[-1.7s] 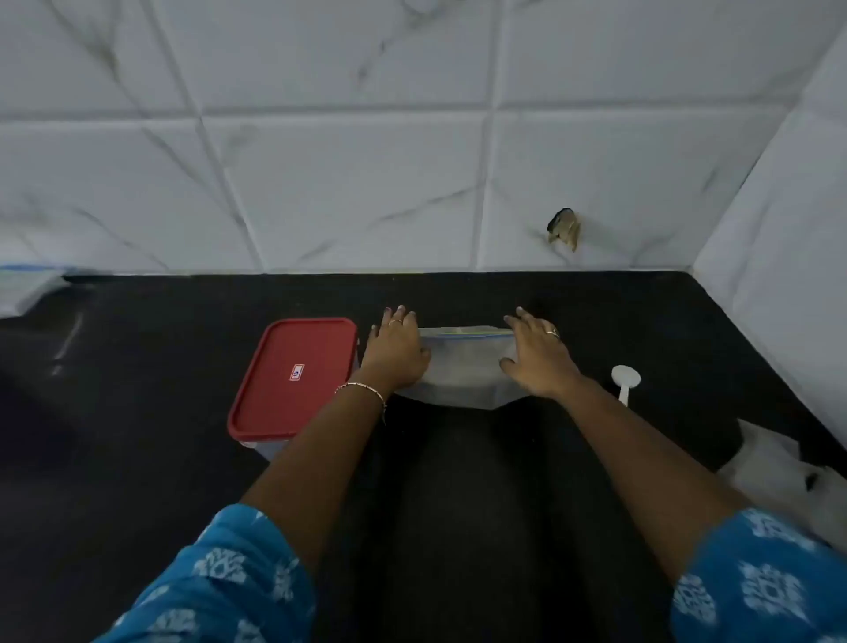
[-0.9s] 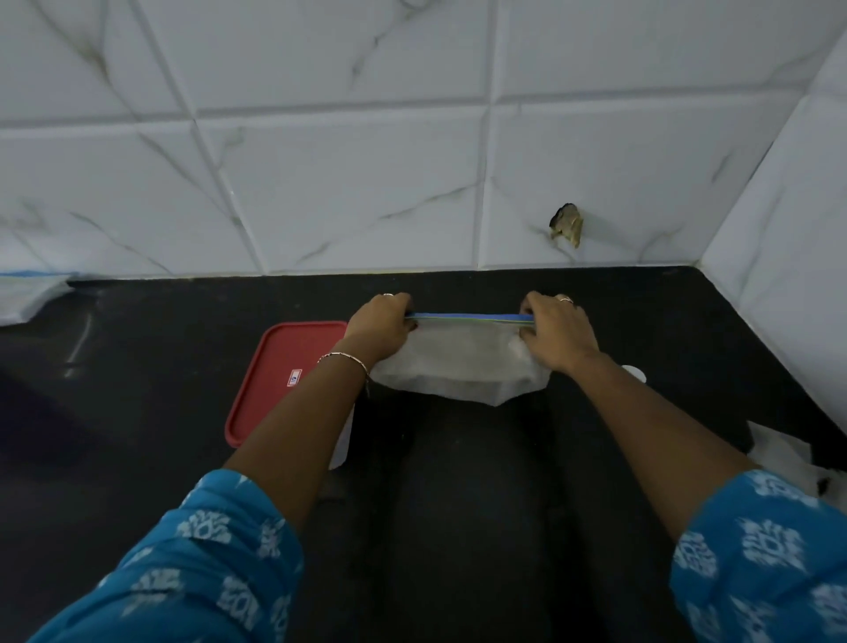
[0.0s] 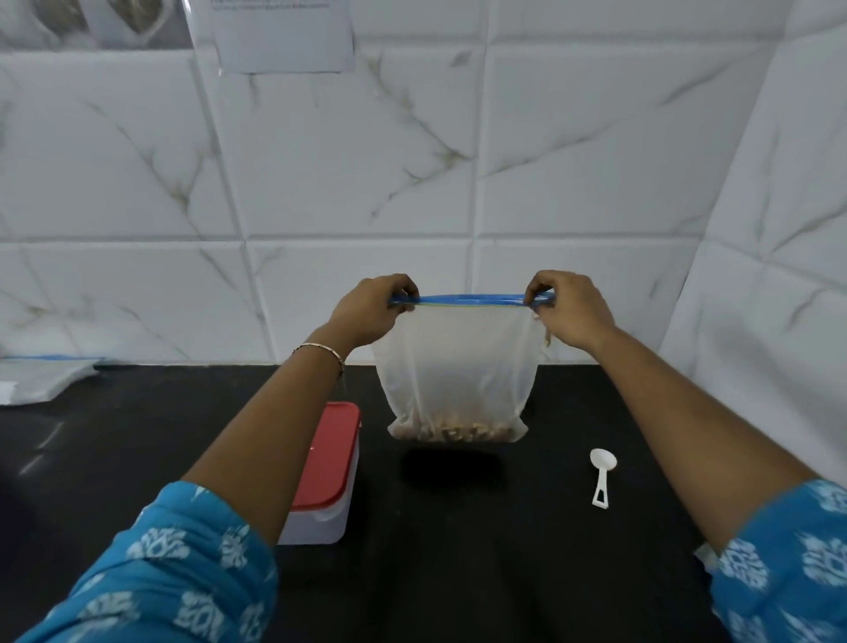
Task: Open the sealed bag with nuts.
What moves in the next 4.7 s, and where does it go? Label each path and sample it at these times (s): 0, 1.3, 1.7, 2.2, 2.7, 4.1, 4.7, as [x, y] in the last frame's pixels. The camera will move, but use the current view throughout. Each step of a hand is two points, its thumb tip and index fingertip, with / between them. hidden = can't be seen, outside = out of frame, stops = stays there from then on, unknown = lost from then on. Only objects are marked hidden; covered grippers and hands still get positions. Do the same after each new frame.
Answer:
large zip bag of nuts with blue seal: [461, 369] [446, 435] [447, 441] [456, 450] [457, 465] [473, 454] [470, 462]
left hand: [403, 305]/[413, 301] [368, 392]/[363, 385] [361, 409]/[363, 402] [384, 436]/[393, 429] [391, 433]/[411, 429] [407, 385]/[433, 397] [410, 418]/[423, 431]
right hand: [542, 305]/[526, 302] [528, 404]/[542, 383] [537, 405]/[535, 399] [529, 423]/[519, 420] [521, 439]/[507, 446] [532, 409]/[515, 411] [520, 451]/[518, 451]

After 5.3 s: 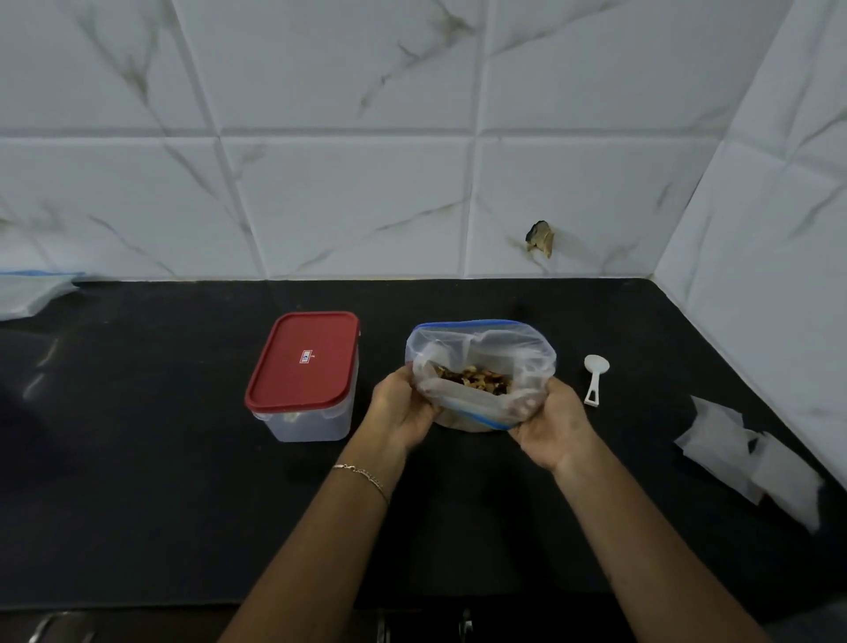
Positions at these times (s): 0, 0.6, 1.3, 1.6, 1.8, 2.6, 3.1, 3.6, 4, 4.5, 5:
large zip bag of nuts with blue seal: [479, 374] [483, 382] [475, 369] [473, 382] [472, 383] [472, 373] [480, 367] [481, 368] [473, 356] [475, 376] [473, 392]
left hand: [414, 363]/[431, 360] [452, 352]/[419, 318] [422, 331]/[435, 332] [419, 338]/[425, 344] [427, 318]/[428, 350] [424, 313]/[402, 327] [434, 331]/[420, 358] [417, 369]/[424, 367] [416, 326]/[425, 333] [430, 342]/[393, 334] [442, 418]/[431, 347]
right hand: [536, 375]/[513, 364] [524, 363]/[541, 325] [529, 348]/[517, 335] [527, 352]/[519, 361] [523, 338]/[513, 358] [521, 338]/[539, 346] [521, 348]/[535, 376] [528, 379]/[523, 371] [540, 346]/[518, 339] [557, 353]/[546, 364] [513, 416]/[500, 353]

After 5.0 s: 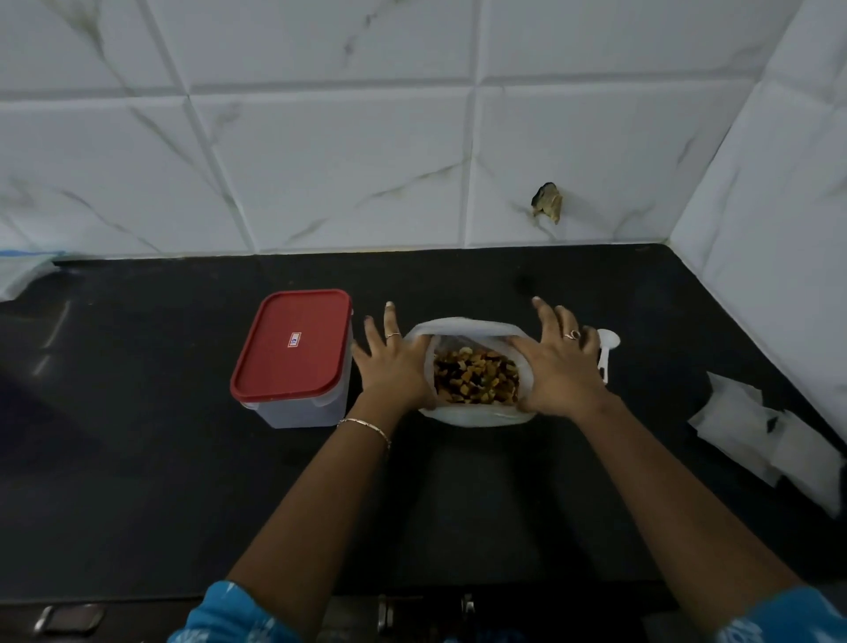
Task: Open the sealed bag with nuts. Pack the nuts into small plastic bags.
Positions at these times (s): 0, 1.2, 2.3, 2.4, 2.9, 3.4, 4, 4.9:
large zip bag of nuts with blue seal: [474, 373] [500, 378] [479, 369] stops
small clear plastic bag: [807, 459] [807, 459] [816, 450] [827, 448] [682, 378] [523, 389] [463, 390] [435, 377]
left hand: [441, 402]/[428, 326] [488, 345]/[487, 334] [633, 434]/[630, 404] [639, 431]/[637, 408] [692, 399]/[681, 394] [517, 389]/[512, 398] [455, 383]/[461, 385] [411, 374]/[410, 375]
right hand: [516, 398]/[502, 331] [558, 365]/[550, 346] [827, 493]/[824, 497] outside [698, 417]/[698, 411] [519, 408]/[511, 405] [467, 380]/[458, 386] [468, 375]/[450, 381]

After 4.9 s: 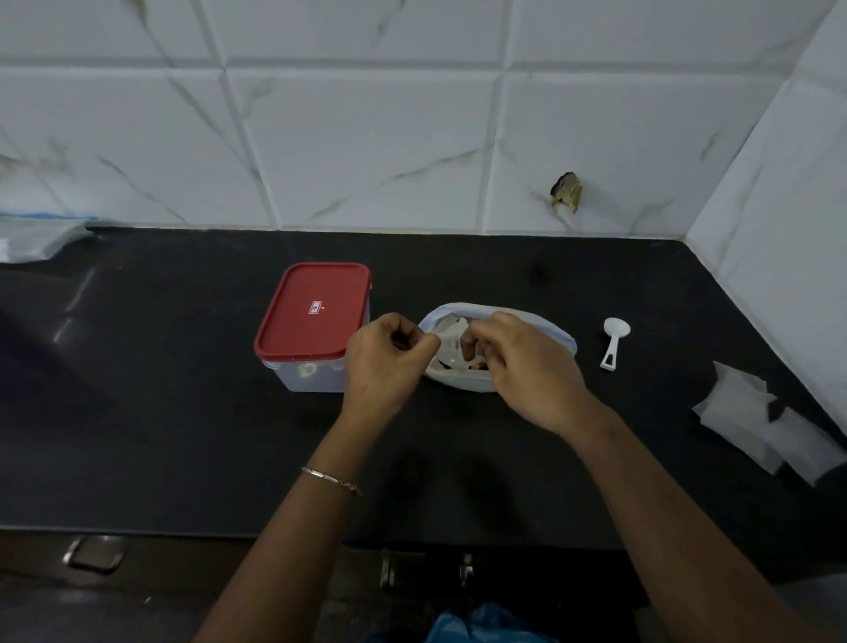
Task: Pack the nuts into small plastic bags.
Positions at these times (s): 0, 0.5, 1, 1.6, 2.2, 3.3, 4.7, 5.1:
small clear plastic bag: [451, 343] [463, 350] [455, 347] [455, 347] [499, 342] [443, 367] [452, 387] [448, 391]
white plastic measuring spoon: [614, 341] [614, 341] [614, 341] [614, 341] [614, 341] [507, 347] [499, 361] [497, 358]
left hand: [427, 340]/[427, 342] [435, 332]/[436, 334] [479, 389]/[461, 298] [480, 372]/[462, 329] [510, 363]/[496, 334] [456, 371]/[447, 351] [474, 405]/[468, 365] [475, 404]/[469, 369]
right hand: [482, 344]/[464, 349] [492, 343]/[480, 365] [480, 342]/[457, 345] [469, 352]/[461, 347] [622, 354]/[639, 354] [541, 356]/[520, 347] [513, 363]/[499, 359] [510, 363]/[495, 359]

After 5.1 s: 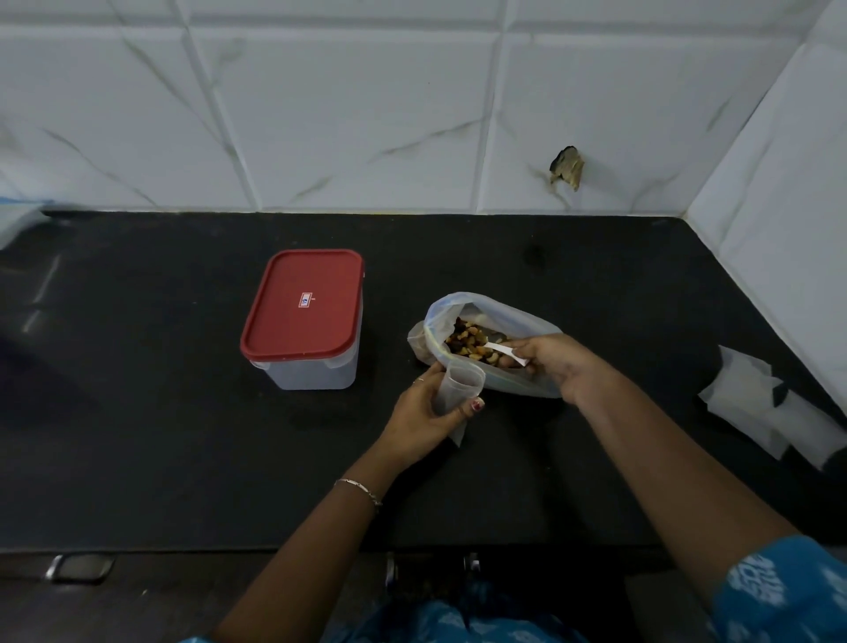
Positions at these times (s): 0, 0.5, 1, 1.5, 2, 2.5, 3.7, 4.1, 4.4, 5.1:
small clear plastic bag: [458, 394] [447, 360] [458, 340] [472, 334] [466, 335] [455, 351] [450, 400] [458, 400] [455, 390] [444, 379]
white plastic measuring spoon: [500, 349] [507, 337] [524, 327] [519, 325] [479, 320] [517, 324] [490, 351] [495, 357] stops
left hand: [481, 400]/[475, 365] [472, 371]/[446, 341] [484, 357]/[454, 335] [496, 350]/[459, 318] [500, 339]/[468, 321] [482, 359]/[461, 336] [468, 409]/[458, 375] [474, 408]/[469, 371] [472, 399]/[469, 367] [464, 386]/[441, 365]
right hand: [514, 354]/[498, 349] [537, 345]/[517, 342] [555, 337]/[533, 334] [546, 331]/[524, 327] [535, 352]/[516, 331] [552, 334]/[535, 322] [516, 351]/[496, 344] [516, 362]/[499, 351] [518, 362]/[501, 358] [530, 371]/[513, 366]

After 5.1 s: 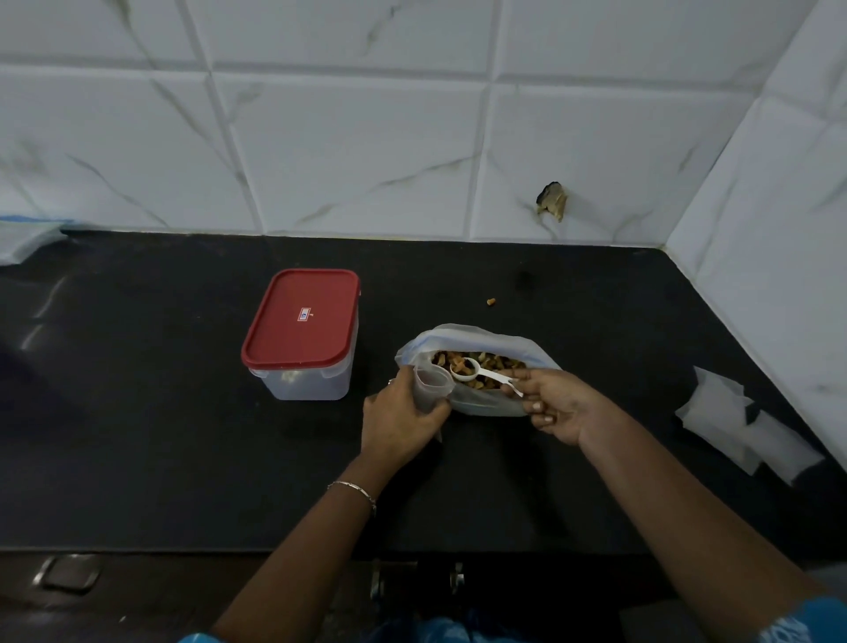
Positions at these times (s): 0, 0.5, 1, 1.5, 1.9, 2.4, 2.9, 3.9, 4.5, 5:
small clear plastic bag: [431, 391] [441, 387] [440, 388] [448, 390] [455, 394] [456, 394] [456, 393] [472, 385] [447, 399] [423, 377]
white plastic measuring spoon: [482, 373] [464, 375] [458, 378] [525, 371] [475, 389] [474, 384] [483, 386] [545, 381] [551, 405] [557, 432]
left hand: [450, 397]/[430, 378] [460, 392]/[445, 369] [462, 389]/[444, 375] [469, 394]/[453, 373] [478, 395]/[461, 378] [482, 399]/[459, 376] [482, 399]/[460, 375] [494, 390]/[477, 365] [467, 408]/[446, 373] [427, 413]/[424, 379]
right hand: [513, 385]/[498, 380] [497, 372]/[473, 366] [497, 381]/[478, 372] [563, 385]/[552, 372] [511, 396]/[493, 382] [516, 402]/[497, 384] [522, 391]/[507, 375] [571, 392]/[572, 387] [470, 384]/[457, 380] [452, 356]/[441, 341]

